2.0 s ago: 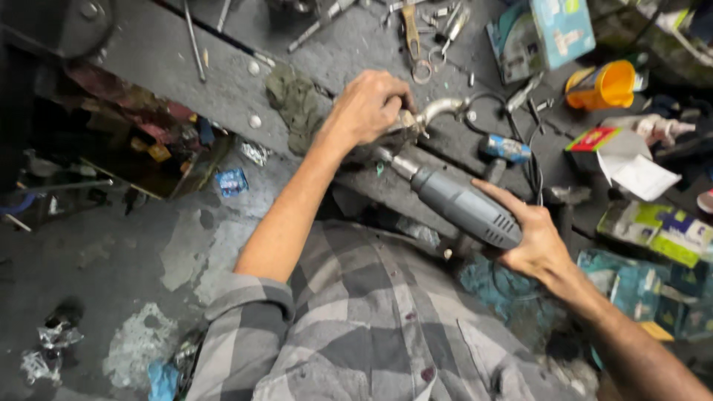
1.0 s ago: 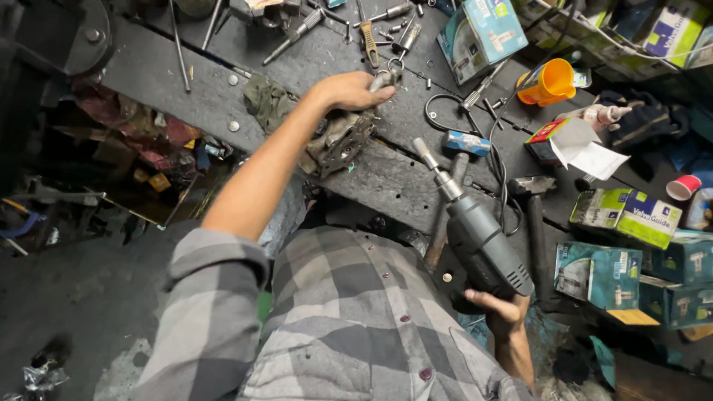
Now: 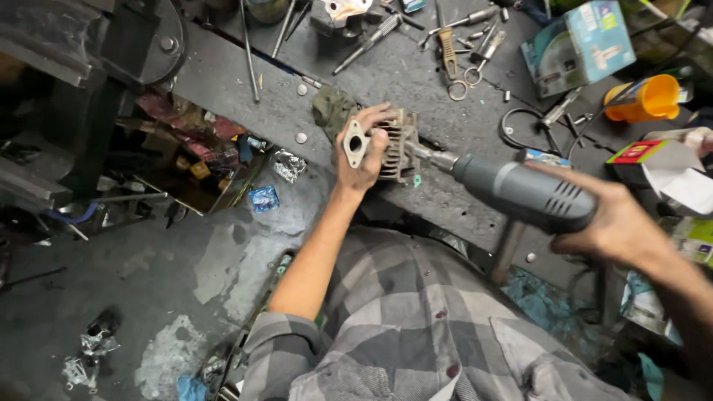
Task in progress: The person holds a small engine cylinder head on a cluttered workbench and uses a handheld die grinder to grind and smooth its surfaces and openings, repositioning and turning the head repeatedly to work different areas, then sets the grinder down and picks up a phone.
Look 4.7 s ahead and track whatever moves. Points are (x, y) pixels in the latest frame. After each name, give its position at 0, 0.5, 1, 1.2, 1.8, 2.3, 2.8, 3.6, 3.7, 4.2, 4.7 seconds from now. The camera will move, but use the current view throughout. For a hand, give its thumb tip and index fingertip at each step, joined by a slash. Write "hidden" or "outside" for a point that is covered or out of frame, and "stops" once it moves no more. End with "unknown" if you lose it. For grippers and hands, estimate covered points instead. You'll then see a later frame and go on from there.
gray handheld die grinder: (513, 189) (475, 134) (509, 206) (544, 241) (505, 231) (506, 237) (488, 244) (474, 248) (466, 251) (476, 247) (466, 252)
finned cylinder head with curved intake pipe: (388, 145) (387, 144) (387, 141) (379, 158) (385, 160) (398, 161) (393, 157) stops
left hand: (386, 132)/(391, 115) (382, 131)/(386, 115) (374, 126)/(382, 113) (353, 110)/(368, 114) (368, 123)/(349, 101) (418, 106)/(417, 85) (522, 304)/(505, 250) (499, 317)/(508, 253) stops
right hand: (557, 250)/(531, 170) (564, 151)/(506, 92) (542, 266)/(539, 187) (552, 302)/(574, 231) (523, 291)/(531, 225) (527, 298)/(528, 231) (501, 303)/(511, 252) (476, 302)/(501, 245) (473, 304)/(491, 248) (479, 295)/(499, 243) (473, 299)/(495, 243)

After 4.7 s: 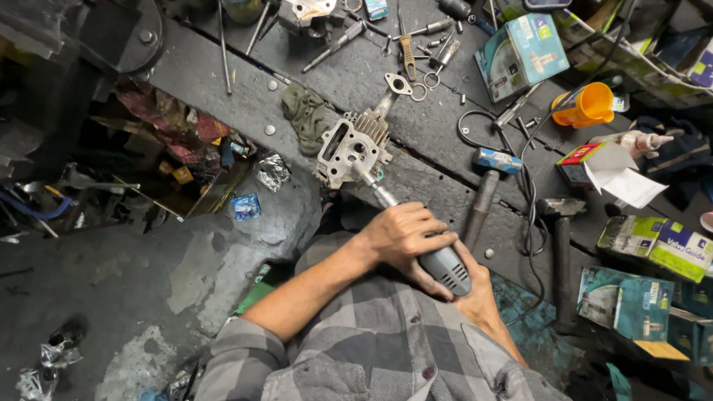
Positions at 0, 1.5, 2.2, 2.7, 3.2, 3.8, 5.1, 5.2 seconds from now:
gray handheld die grinder: (421, 239) (420, 234) (418, 228) (411, 226) (417, 221) stops
left hand: (448, 294)/(452, 232) (433, 288)/(442, 232) (429, 280)/(436, 226) (427, 278)/(432, 221) (429, 280)/(434, 224) (431, 278)/(438, 225) (433, 277)/(437, 220) (431, 274)/(434, 219)
right hand: (430, 289)/(452, 235) (419, 280)/(451, 231) (413, 272)/(444, 224) (411, 272)/(442, 221) (416, 268)/(445, 220) (419, 270)/(446, 221) (419, 267)/(447, 216) (417, 263)/(445, 213)

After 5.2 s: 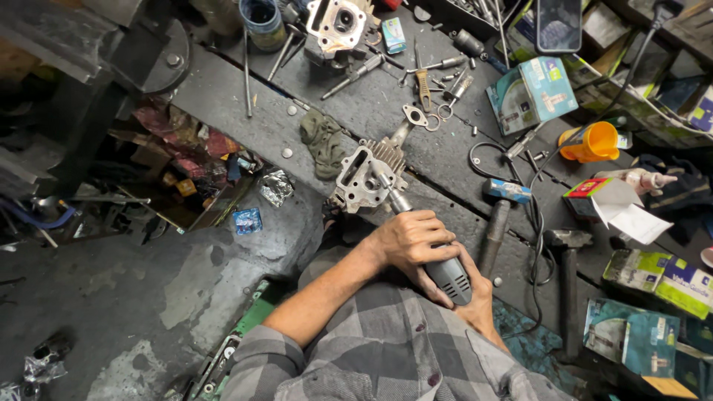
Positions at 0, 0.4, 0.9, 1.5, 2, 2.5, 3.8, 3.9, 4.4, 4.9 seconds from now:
gray handheld die grinder: (430, 246) (427, 247) (431, 254) (436, 255) (431, 248) (439, 265) (443, 266) (444, 266) (439, 261) (433, 262)
left hand: (446, 303)/(450, 249) (444, 303)/(446, 249) (450, 309)/(453, 259) (452, 313)/(453, 261) (447, 305)/(449, 253) (457, 326)/(461, 273) (459, 322)/(464, 268) (460, 320)/(465, 268) (455, 318)/(459, 264) (454, 316)/(458, 262)
right hand: (428, 290)/(456, 241) (427, 292)/(452, 240) (434, 299)/(459, 250) (434, 300)/(463, 252) (429, 294)/(457, 244) (439, 309)/(466, 262) (440, 311)/(469, 264) (439, 310)/(468, 264) (438, 310)/(466, 262) (432, 309)/(460, 261)

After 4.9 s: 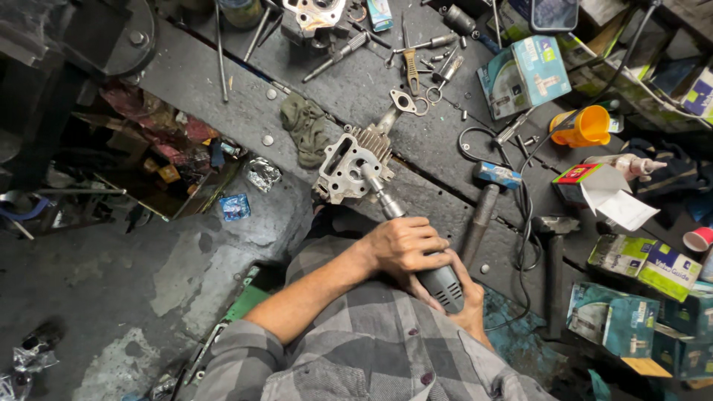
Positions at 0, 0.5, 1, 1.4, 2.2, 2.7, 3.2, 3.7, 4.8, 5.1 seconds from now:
gray handheld die grinder: (421, 252) (426, 247) (420, 238) (411, 237) (459, 240) (430, 232) (419, 233) stops
left hand: (441, 306)/(445, 253) (437, 307)/(444, 252) (431, 300)/(439, 245) (429, 296)/(434, 243) (319, 155)/(322, 138) (383, 179)/(391, 167) (449, 283)/(437, 236) (443, 266)/(431, 238) (436, 253)/(422, 240) (438, 256)/(428, 241)
right hand: (420, 297)/(448, 249) (420, 291)/(448, 245) (417, 285)/(447, 239) (412, 285)/(439, 234) (458, 293)/(482, 238) (436, 282)/(455, 233) (425, 275)/(445, 234) (416, 275)/(443, 235) stops

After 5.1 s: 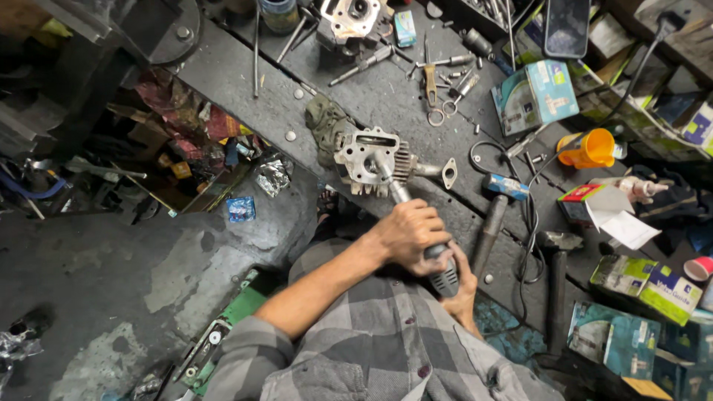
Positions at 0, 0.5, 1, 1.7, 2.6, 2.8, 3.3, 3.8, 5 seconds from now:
gray handheld die grinder: (423, 236) (422, 236) (468, 251) (437, 240) (424, 242) (424, 243) (426, 240) (429, 243) (425, 237)
finned cylinder head with curved intake pipe: (373, 160) (373, 160) (378, 165) (379, 176) (375, 169) stops
left hand: (446, 257)/(437, 242) (443, 256)/(437, 241) (344, 153)/(340, 133) (391, 159)/(401, 149) (440, 294)/(441, 243) (442, 295)/(440, 242) (443, 295)/(443, 242) (443, 296)/(444, 245) (443, 292)/(437, 240)
right hand: (421, 282)/(452, 241) (422, 279)/(450, 240) (458, 300)/(491, 253) (438, 292)/(459, 241) (423, 291)/(449, 246) (422, 295)/(447, 248) (424, 286)/(451, 246) (422, 291)/(451, 249) (424, 287)/(451, 242)

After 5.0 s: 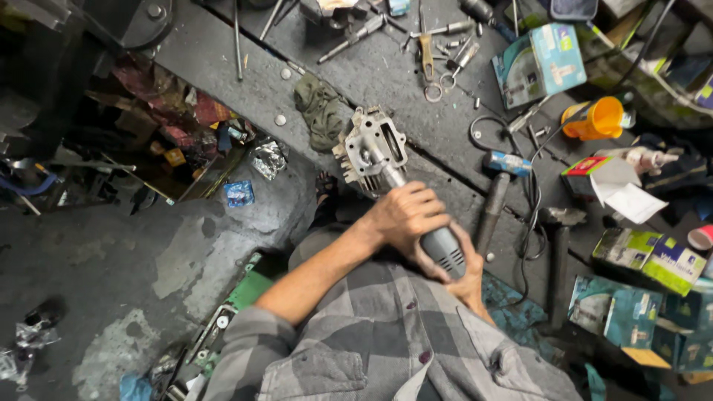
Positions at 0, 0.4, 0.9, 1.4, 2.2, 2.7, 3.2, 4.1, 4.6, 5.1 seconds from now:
gray handheld die grinder: (424, 219) (426, 213) (420, 208) (423, 187) (443, 181) (450, 170) (454, 161) (465, 166) (455, 183) (441, 186)
left hand: (444, 275)/(437, 223) (445, 272)/(438, 217) (446, 259)/(437, 207) (452, 241)/(442, 192) (482, 226)/(458, 176) (491, 214)/(468, 161) (495, 203)/(469, 157) (495, 216)/(479, 161) (490, 221)/(470, 172) (481, 225)/(464, 176)
right hand: (425, 269)/(451, 222) (431, 256)/(450, 216) (426, 251)/(440, 206) (439, 237)/(447, 187) (472, 238)/(464, 190) (478, 231)/(474, 189) (486, 223)/(479, 190) (496, 229)/(490, 203) (488, 240)/(476, 200) (472, 243)/(460, 204)

